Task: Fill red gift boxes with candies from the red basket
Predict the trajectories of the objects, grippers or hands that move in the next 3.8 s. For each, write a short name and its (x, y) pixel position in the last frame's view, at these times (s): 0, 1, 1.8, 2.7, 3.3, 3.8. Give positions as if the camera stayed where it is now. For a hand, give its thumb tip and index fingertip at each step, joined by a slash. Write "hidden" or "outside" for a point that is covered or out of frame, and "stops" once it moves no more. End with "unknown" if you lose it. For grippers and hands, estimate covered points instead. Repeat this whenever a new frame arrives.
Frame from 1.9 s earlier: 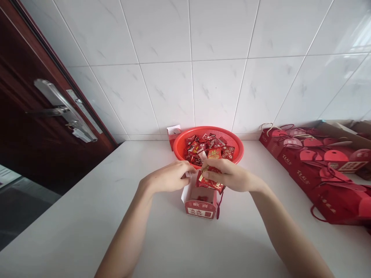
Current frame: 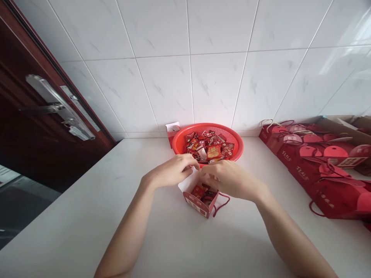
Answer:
red gift box with cord handle and white label: (201, 198) (201, 197) (201, 198) (209, 195) (216, 197) (228, 194)
right hand: (208, 176)/(210, 185) (215, 180)/(218, 176) (210, 186)/(213, 179) (220, 185)/(216, 177) (224, 192)/(227, 184) (222, 201)/(223, 177)

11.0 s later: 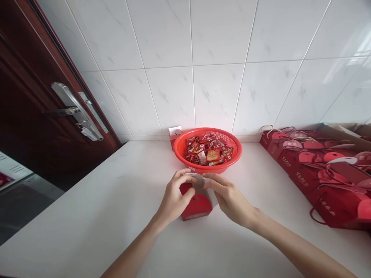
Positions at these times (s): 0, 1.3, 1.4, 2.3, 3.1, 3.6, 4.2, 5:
red gift box with rounded flaps and gold emblem: (197, 199) (199, 193) stops
pale pink wrapped candy: (202, 157) (202, 157) (202, 157) (199, 157) (194, 147) stops
left hand: (191, 187)/(195, 185) (182, 182)/(193, 171) (183, 183)/(195, 172) (198, 157)/(199, 155) (191, 141)/(196, 143) (199, 153)/(204, 150) (204, 143)/(204, 139) (204, 147)/(206, 144)
right hand: (215, 187)/(204, 191) (208, 198)/(207, 195) (205, 200)/(207, 193) (208, 148)/(207, 149) (209, 144)/(210, 141) (209, 146)/(209, 145) (209, 148)/(208, 144) (208, 150)/(210, 149)

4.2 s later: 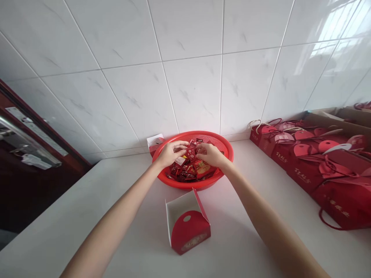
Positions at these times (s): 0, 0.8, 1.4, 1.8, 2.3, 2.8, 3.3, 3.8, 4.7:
left hand: (190, 152)/(190, 146) (190, 157)/(193, 152) (191, 158)/(191, 157) (188, 152)/(192, 148) (188, 153)/(191, 150) (190, 158)/(191, 157) (187, 154)/(190, 152) (191, 156)/(191, 151) (192, 161)/(194, 157)

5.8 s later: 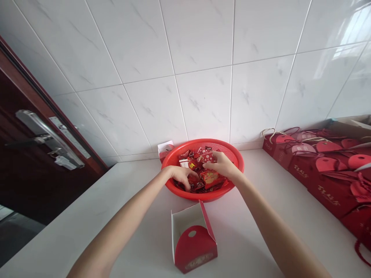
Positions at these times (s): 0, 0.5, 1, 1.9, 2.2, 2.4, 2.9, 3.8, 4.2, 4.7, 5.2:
left hand: (187, 192)/(200, 183) (189, 194)/(196, 188) (195, 167)/(197, 163) (192, 158)/(193, 151) (192, 156)/(191, 150) (191, 152)/(188, 148) (196, 162)/(198, 153) (193, 149)/(191, 158) (193, 177)/(199, 174) (192, 185)/(196, 181) (198, 161)/(194, 164)
right hand: (203, 164)/(204, 161) (204, 165)/(205, 161) (205, 159)/(207, 157) (205, 158)/(207, 158) (207, 150)/(210, 151) (205, 149)/(206, 150) (202, 149)/(204, 151) (202, 149)/(204, 149) (207, 145)/(208, 146) (208, 148)/(210, 149) (209, 148)/(211, 148)

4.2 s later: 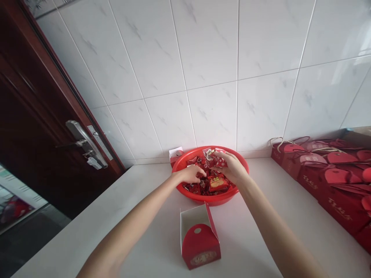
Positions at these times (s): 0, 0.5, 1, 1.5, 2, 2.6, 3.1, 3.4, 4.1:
red and orange snack packet: (218, 183) (218, 183) (215, 179) (208, 182) stops
left hand: (200, 182)/(205, 179) (199, 189)/(202, 185) (205, 166)/(202, 169) (203, 161)/(203, 164) (202, 160)/(202, 164) (192, 158)/(190, 165) (198, 173)/(204, 174) unknown
right hand: (213, 152)/(214, 153) (214, 155)/(216, 155) (215, 154)/(217, 154) (215, 154)/(216, 154) (214, 154)/(216, 154) (216, 153)/(219, 153) (219, 151)/(219, 151) (219, 152)/(220, 152) (222, 151)/(223, 152)

